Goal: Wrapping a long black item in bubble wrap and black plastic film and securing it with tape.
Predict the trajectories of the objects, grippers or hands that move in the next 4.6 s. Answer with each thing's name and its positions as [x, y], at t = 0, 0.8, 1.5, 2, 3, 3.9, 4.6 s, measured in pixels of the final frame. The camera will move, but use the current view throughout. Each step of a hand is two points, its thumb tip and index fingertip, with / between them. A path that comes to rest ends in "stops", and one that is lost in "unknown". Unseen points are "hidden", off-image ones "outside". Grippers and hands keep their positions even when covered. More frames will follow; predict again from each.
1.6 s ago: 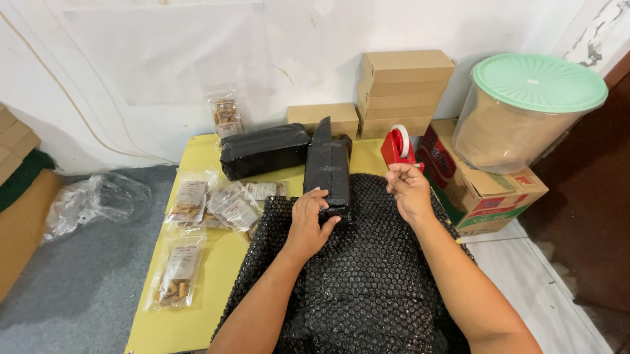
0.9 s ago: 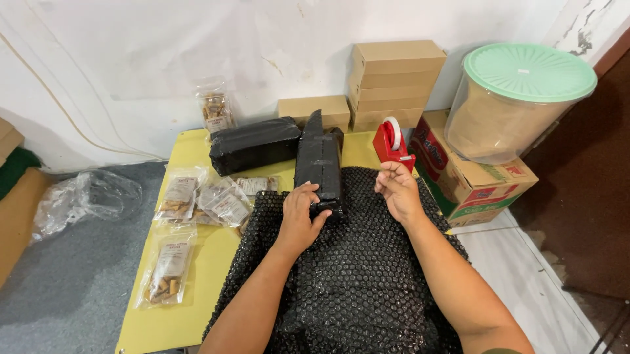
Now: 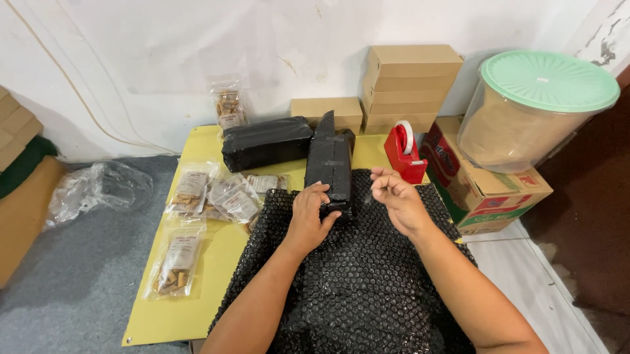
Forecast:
strip of clear tape: [376, 183] [336, 204] [334, 203] [335, 202] [332, 198] hidden hidden
left hand: [339, 211]/[327, 206] [336, 212]/[326, 206] [340, 217]/[327, 205] [340, 210]/[327, 205] [337, 207]/[326, 200] [327, 199]/[305, 182] [311, 187]/[285, 182]
right hand: [374, 191]/[377, 190] [344, 207]/[344, 206] [342, 207]/[346, 203] [343, 202]/[346, 201] [341, 195]/[347, 193] [335, 177]/[349, 175] [353, 195]/[350, 171]

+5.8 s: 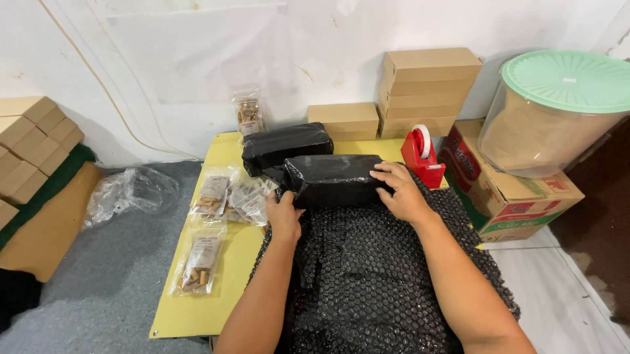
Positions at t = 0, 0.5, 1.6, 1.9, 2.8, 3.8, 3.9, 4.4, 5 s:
long package wrapped in black plastic film: [333, 181] [368, 200] [355, 205] [355, 208] [349, 204] [349, 214] [348, 218] [354, 203] [349, 179]
left hand: [293, 191]/[272, 191] [384, 245]/[362, 252] [327, 201]/[331, 190] [321, 214]/[331, 191] [329, 210]/[341, 194] [331, 215]/[329, 214] [334, 239]/[325, 214] [349, 216]/[332, 201] [339, 196]/[325, 193]
right hand: [380, 189]/[370, 174] [398, 173]/[397, 165] [376, 179]/[377, 173] [391, 171]/[387, 166] [357, 264]/[338, 235] [364, 257]/[351, 252] [365, 258]/[356, 250] [362, 235]/[375, 204] [355, 202]/[367, 180]

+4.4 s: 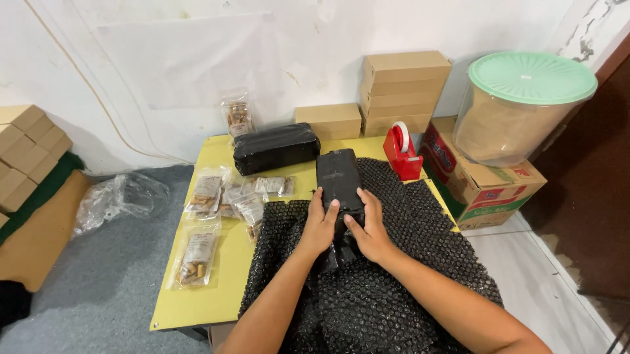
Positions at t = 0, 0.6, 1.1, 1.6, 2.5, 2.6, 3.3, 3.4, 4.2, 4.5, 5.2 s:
long package wrapped in black plastic film: [340, 189] [335, 170] [335, 170] [343, 166] [335, 185] [338, 187] [343, 180] stops
black bubble wrap sheet: [362, 270] [362, 270] [357, 256] [360, 247] stops
left hand: [335, 200]/[320, 189] [326, 185]/[313, 185] [365, 259]/[323, 219] [357, 231]/[317, 200] [316, 227]/[308, 191] [310, 202]/[307, 174] [343, 229]/[318, 175] [353, 244]/[332, 182] [338, 227]/[336, 228] [330, 230]/[328, 232] [338, 233]/[351, 221]
right hand: [348, 217]/[359, 190] [341, 189]/[351, 169] [341, 194]/[351, 173] [364, 177]/[367, 171] [357, 208]/[356, 191] [375, 191]/[355, 177] [367, 205]/[369, 169] [348, 233]/[366, 174] [358, 216]/[362, 203] [346, 234]/[359, 203] [376, 214]/[380, 207]

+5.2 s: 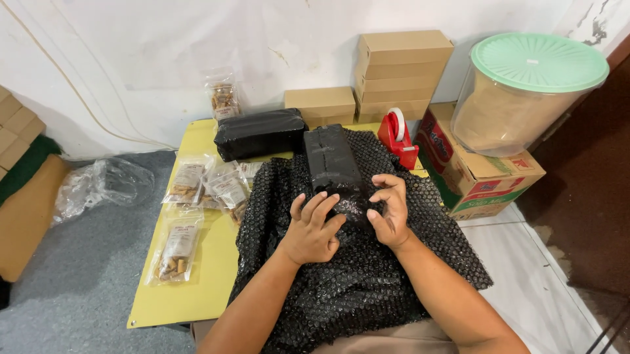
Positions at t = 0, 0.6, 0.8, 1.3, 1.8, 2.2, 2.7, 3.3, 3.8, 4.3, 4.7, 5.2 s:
left hand: [329, 231]/[343, 218] [336, 221]/[326, 220] [333, 216]/[322, 217] [350, 244]/[336, 217] [332, 218]/[343, 209] [329, 219]/[335, 219] [339, 229]/[335, 217] [349, 251]/[340, 215] [351, 250]/[341, 214] [355, 253]/[347, 210] [356, 254]/[346, 215] [356, 254]/[341, 221]
right hand: [369, 212]/[374, 203] [340, 228]/[343, 207] [342, 230]/[340, 211] [359, 227]/[362, 219] [356, 223]/[360, 220] [357, 220]/[351, 212] [356, 218]/[347, 212] [358, 217]/[353, 219] [373, 187]/[375, 202] [362, 205]/[370, 206] [358, 212]/[360, 212] [353, 216]/[354, 214]

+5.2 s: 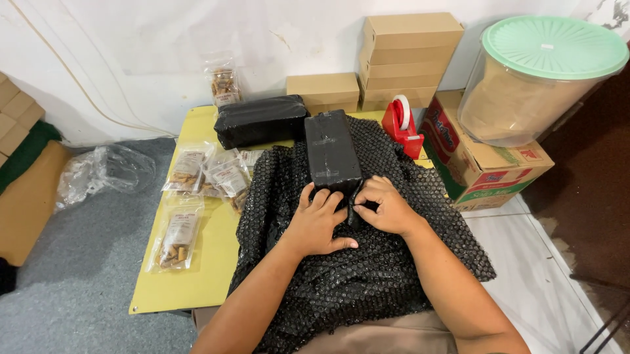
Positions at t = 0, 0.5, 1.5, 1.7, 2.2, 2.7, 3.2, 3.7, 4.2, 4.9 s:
left hand: [358, 245]/[343, 212] [356, 240]/[339, 221] [305, 209]/[312, 215] [308, 212]/[314, 218] [328, 206]/[329, 211] [334, 205]/[327, 210] [332, 215]/[338, 210] [329, 213]/[337, 205] [328, 209]/[334, 204] [329, 206]/[328, 204]
right hand: [355, 206]/[357, 205] [351, 206]/[354, 209] [352, 208]/[336, 210] [353, 208]/[335, 209] [351, 209]/[341, 215] [348, 209]/[346, 207] [352, 212]/[347, 203] [354, 215]/[350, 203] [353, 221]/[341, 202] [349, 199]/[343, 196]

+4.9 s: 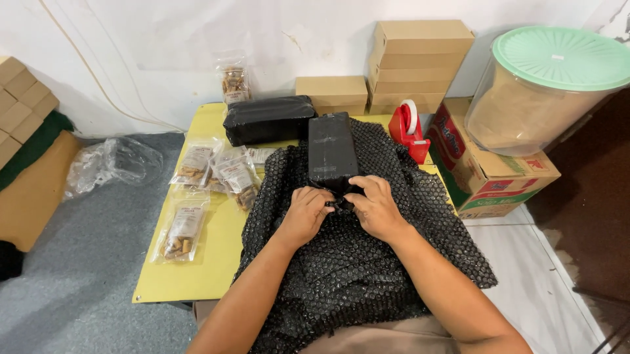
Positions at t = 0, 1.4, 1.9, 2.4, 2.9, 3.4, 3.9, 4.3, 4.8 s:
left hand: [333, 207]/[332, 204] [326, 197]/[322, 191] [329, 197]/[324, 190] [323, 192]/[319, 192] [328, 186]/[322, 191] stops
right hand: [353, 201]/[347, 197] [343, 196]/[349, 194] [346, 199]/[355, 196] [341, 193]/[353, 193] [341, 184]/[356, 193] [340, 182]/[350, 188] [338, 190]/[337, 179] [340, 187]/[344, 177] [341, 183]/[347, 191]

